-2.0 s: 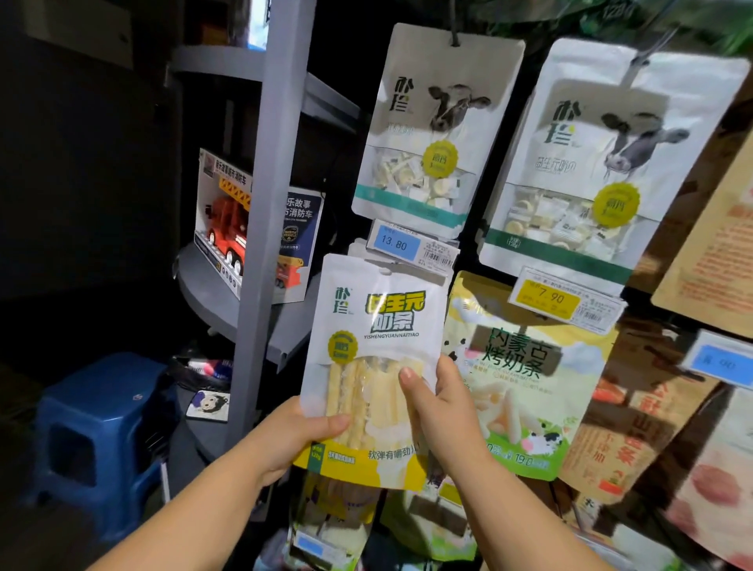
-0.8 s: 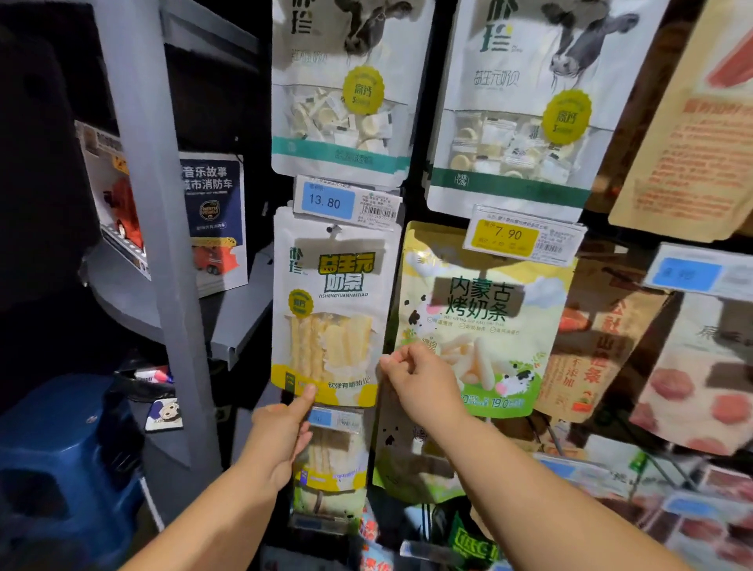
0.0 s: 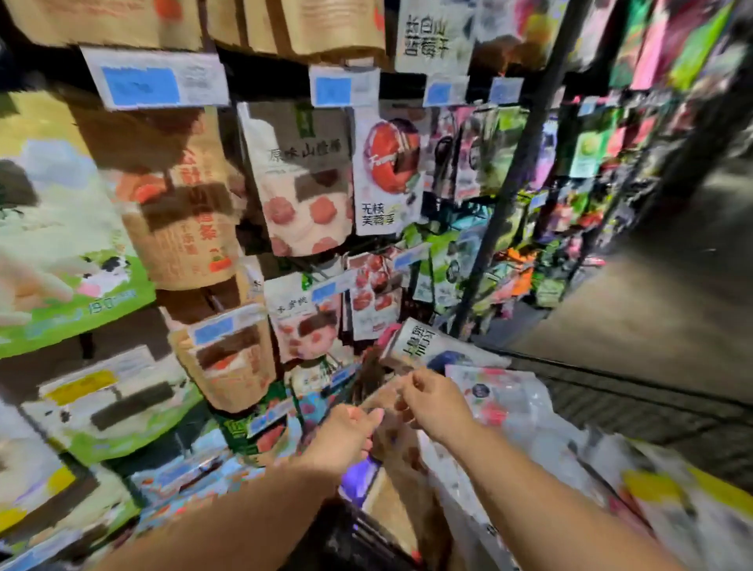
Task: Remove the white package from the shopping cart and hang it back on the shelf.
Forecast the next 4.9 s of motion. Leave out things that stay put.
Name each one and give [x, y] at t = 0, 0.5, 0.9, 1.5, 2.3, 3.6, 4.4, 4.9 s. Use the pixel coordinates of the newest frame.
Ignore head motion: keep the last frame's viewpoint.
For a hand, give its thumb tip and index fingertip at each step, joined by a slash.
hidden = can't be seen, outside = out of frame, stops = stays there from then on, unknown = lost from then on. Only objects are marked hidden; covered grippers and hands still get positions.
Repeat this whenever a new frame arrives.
white and yellow milk stick package: [694, 500] [694, 500] outside outside [665, 501] [593, 455] [629, 453] [571, 423]
white and yellow milk stick package: hidden outside outside outside outside outside [752, 462] [717, 506]
left hand: [378, 411]/[363, 426] [509, 532]/[493, 527] [508, 532]/[496, 532] [505, 541]/[497, 538] [510, 543]/[485, 488] [526, 487]/[492, 484] [553, 491]/[507, 482] [499, 451]/[479, 454]
right hand: [394, 377]/[405, 399] [608, 517]/[610, 526] [674, 563]/[744, 568] outside [612, 503]/[629, 524] [701, 522]/[751, 507] outside/[748, 452] [654, 396]/[646, 404]

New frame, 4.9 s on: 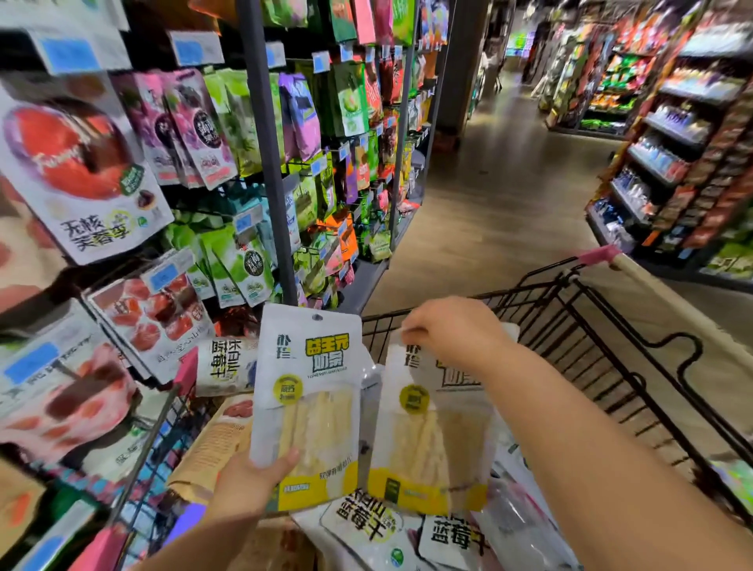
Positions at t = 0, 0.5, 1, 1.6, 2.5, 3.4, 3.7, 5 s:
white and yellow milk stick package: [308, 406] [321, 428] [328, 430] [242, 425] outside hidden hidden hidden
white and yellow milk stick package: [435, 418] [421, 426] [427, 433] [344, 395] outside hidden hidden hidden
left hand: [303, 444]/[291, 455] [307, 468]/[300, 473] [317, 470]/[311, 475] [238, 476]/[233, 481] outside unknown
right hand: [404, 328]/[405, 335] [435, 388]/[432, 350] [428, 413]/[437, 394] [372, 399]/[379, 387] outside unknown

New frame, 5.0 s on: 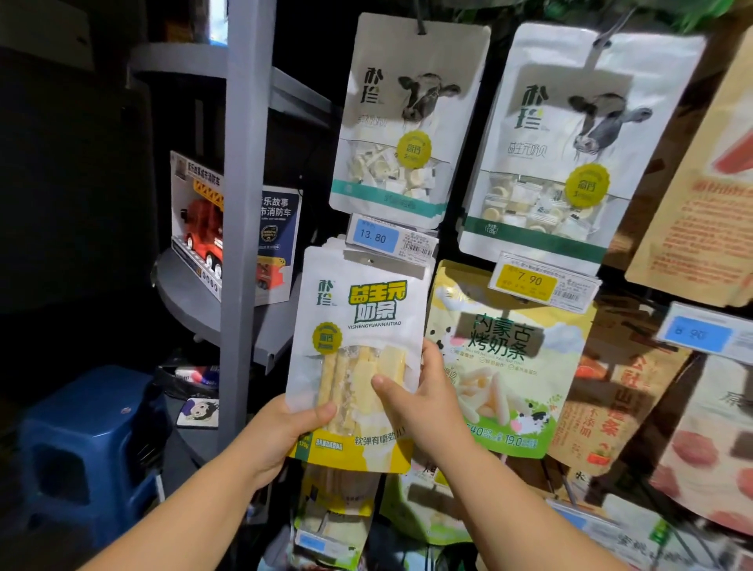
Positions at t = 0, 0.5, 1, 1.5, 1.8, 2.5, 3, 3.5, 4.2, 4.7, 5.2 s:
white and yellow milk stick package: [356, 359] [361, 347] [367, 326] [369, 324] [373, 324] hidden hidden hidden hidden hidden hidden
left hand: [343, 413]/[345, 395] [346, 392]/[344, 377] [347, 369]/[338, 365] [346, 364]/[315, 368] [368, 378]/[327, 370] outside outside outside outside outside unknown
right hand: [374, 379]/[395, 343] [374, 362]/[402, 332] [380, 348]/[407, 347] [385, 358]/[404, 357] [422, 386]/[434, 384] outside unknown

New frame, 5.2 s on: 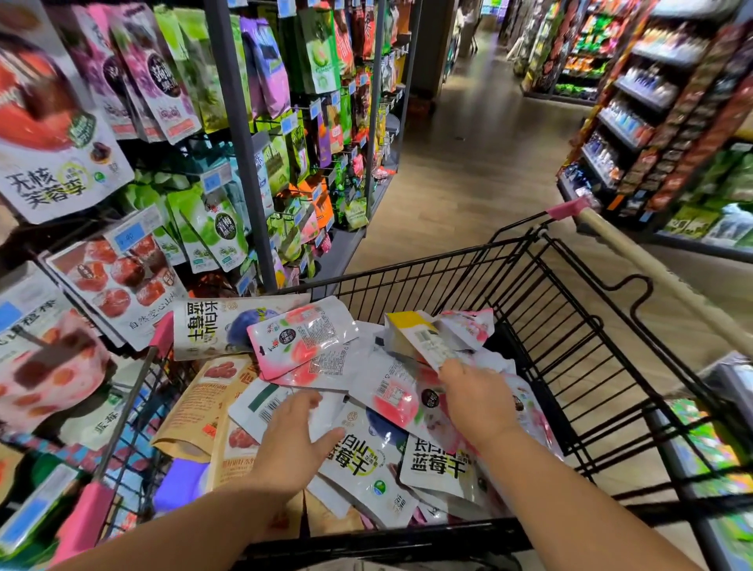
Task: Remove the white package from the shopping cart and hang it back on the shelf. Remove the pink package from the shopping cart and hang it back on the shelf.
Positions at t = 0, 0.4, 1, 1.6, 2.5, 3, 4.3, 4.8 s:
white and yellow milk stick package: [429, 347] [361, 371] [290, 398] [55, 388] hidden hidden hidden hidden
left hand: [342, 423]/[322, 395] [351, 391]/[347, 327] [266, 399]/[265, 399] [8, 448]/[32, 435] unknown
right hand: [459, 413]/[454, 393] [405, 390]/[395, 388] [326, 334]/[346, 302] [100, 391]/[85, 372] unknown

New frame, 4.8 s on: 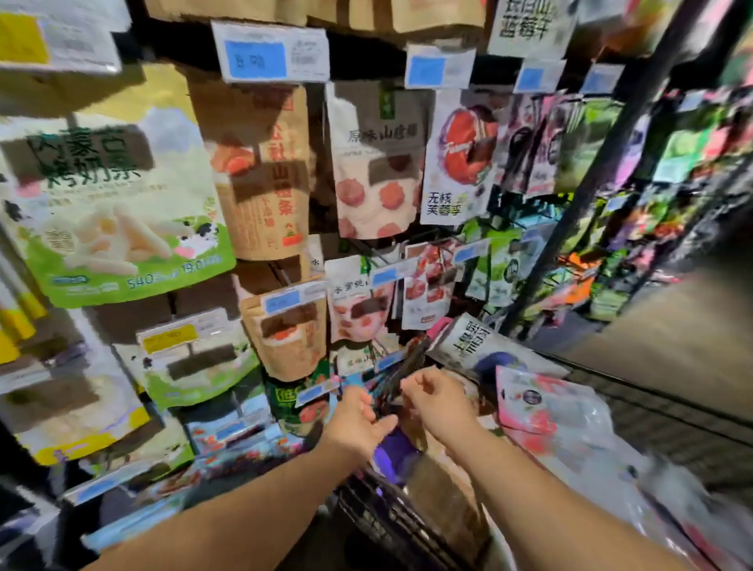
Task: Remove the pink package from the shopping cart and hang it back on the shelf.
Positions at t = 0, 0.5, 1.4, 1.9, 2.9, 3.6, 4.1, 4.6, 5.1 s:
pink peach jelly pouch: hidden [731, 498] [731, 498] [731, 498] [731, 498] [731, 498] outside outside outside
black wire shopping cart: [576, 471] [649, 525] [744, 527] outside outside outside outside outside outside
left hand: [395, 421]/[372, 408] [430, 509]/[423, 502] [515, 458]/[485, 448] [586, 475]/[523, 470] [631, 464]/[585, 468] [632, 397]/[605, 407] [646, 393]/[616, 407] [648, 395]/[623, 413] [649, 397]/[624, 410]
right hand: [404, 382]/[408, 397] [550, 491]/[550, 497] [650, 519]/[672, 500] [695, 519]/[716, 490] [734, 504]/outside outside outside outside outside

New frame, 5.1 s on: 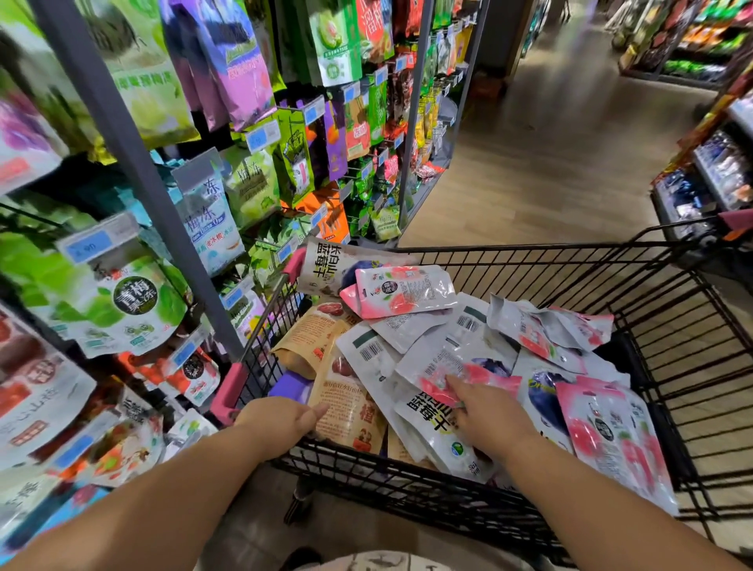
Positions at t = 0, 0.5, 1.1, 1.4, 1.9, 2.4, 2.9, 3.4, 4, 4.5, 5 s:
pink peach jelly pouch: [447, 367] [403, 372] [336, 382] [310, 354] [299, 335] [299, 332] [296, 331] [288, 323] [203, 258] [28, 232] outside
pink peach jelly pouch: [405, 290] [405, 290] [405, 290] [405, 290] [406, 292] [395, 289] [387, 290] [379, 292] [302, 248] [158, 216] [7, 139]
black wire shopping cart: [494, 371] [486, 381] [383, 256] [383, 256] [383, 256] [383, 256] [383, 256] [383, 256] [383, 256] [383, 256] hidden
left hand: [322, 409]/[310, 431] [337, 412]/[321, 405] [339, 397]/[347, 367] [308, 379]/[304, 373] [293, 365]/[293, 356] [294, 359]/[291, 349] [292, 357]/[289, 351] [291, 344]/[287, 348] [224, 290]/[222, 285] [126, 257]/[112, 246] outside
right hand: [460, 407]/[444, 376] [433, 392]/[428, 393] [362, 357]/[353, 360] [339, 295]/[348, 301] [391, 316]/[403, 276] [381, 324]/[401, 272] [380, 313]/[390, 279] [393, 301]/[385, 283] [303, 238]/[296, 254] [144, 238]/[173, 213] outside/[36, 154]

